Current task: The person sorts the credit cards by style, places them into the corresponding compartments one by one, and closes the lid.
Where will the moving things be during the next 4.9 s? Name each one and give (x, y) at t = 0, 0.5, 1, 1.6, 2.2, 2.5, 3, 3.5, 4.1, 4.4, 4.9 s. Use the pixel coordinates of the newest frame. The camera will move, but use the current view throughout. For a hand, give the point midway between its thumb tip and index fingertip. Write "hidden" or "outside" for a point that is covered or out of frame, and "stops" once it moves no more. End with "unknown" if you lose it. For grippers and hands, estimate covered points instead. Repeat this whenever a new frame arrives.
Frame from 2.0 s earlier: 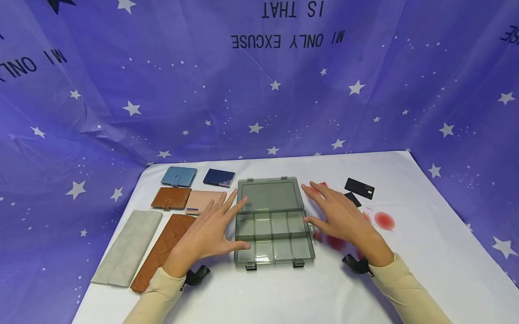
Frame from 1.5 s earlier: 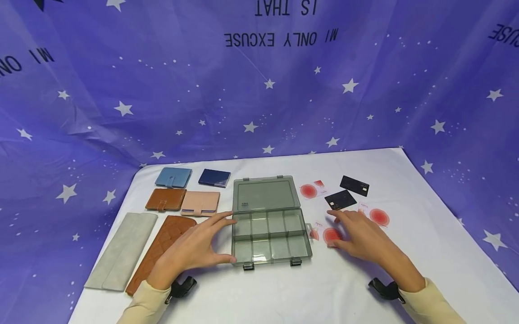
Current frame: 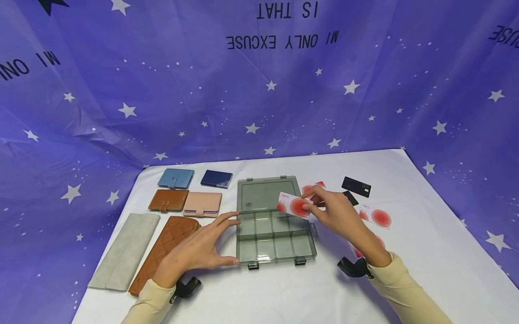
red and white credit card: (294, 205) (265, 223) (256, 226) (252, 227) stops
red and white credit card: (313, 188) (313, 188) (313, 188) (313, 188) (313, 188) (313, 190) (314, 191) (319, 191) (303, 189) (283, 209) (265, 225)
right hand: (303, 204) (271, 220) (265, 223) (263, 227) (300, 195) (316, 187) (318, 190) (324, 189) (312, 188) (291, 204) (275, 221)

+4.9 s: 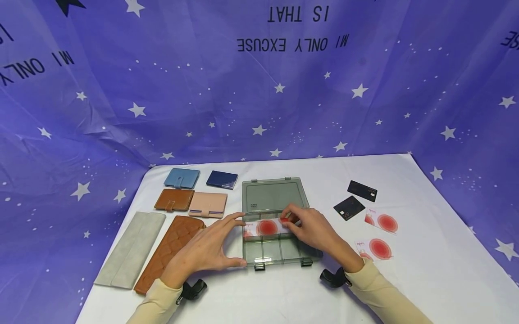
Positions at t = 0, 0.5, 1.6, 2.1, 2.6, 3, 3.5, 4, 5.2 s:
red and white credit card: (272, 227) (260, 227) (259, 228) (259, 228) (259, 228) (259, 228) (259, 228) (259, 228) hidden
red and white credit card: (381, 221) (381, 221) hidden (382, 220) (384, 220) (375, 205) (319, 207) (281, 222) (260, 226)
right hand: (281, 223) (272, 226) (337, 203) (387, 221) (392, 226) (387, 207) (329, 207) (290, 220) (273, 229)

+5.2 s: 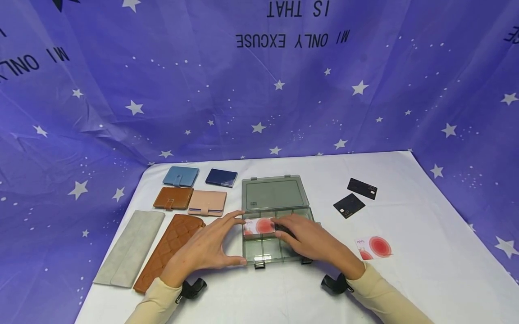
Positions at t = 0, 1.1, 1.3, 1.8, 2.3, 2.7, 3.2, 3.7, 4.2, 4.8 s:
red and white credit card: (374, 248) (374, 248) (373, 248) (374, 243) (335, 214) (293, 216) (274, 223) (265, 225) (258, 226) (260, 225)
right hand: (272, 227) (378, 244) (381, 250) (382, 240) (344, 211) (299, 212) (279, 219) (273, 222) (266, 229) (329, 195)

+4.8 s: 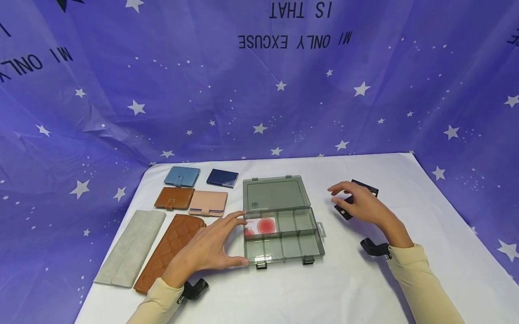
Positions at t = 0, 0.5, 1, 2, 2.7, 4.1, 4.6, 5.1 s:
black credit card: (346, 209) (354, 210) (362, 211) (290, 225) (266, 249) stops
right hand: (330, 196) (353, 210) (362, 212) (294, 222) (270, 246) (310, 200) (365, 187) (373, 194)

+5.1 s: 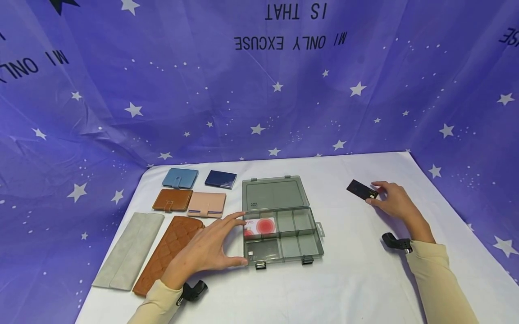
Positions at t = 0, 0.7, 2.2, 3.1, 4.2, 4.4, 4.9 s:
black credit card: (362, 190) (339, 185) (263, 249) stops
translucent gray compartment box with hinged lid: (279, 220) (279, 220) (279, 220) (279, 220) (280, 213) (280, 218) (282, 232)
left hand: (246, 243) (245, 243) (246, 242) (237, 174) (234, 176) (241, 182) (260, 241)
right hand: (371, 193) (347, 183) (271, 248) (292, 189) (311, 173) (311, 183) (311, 238)

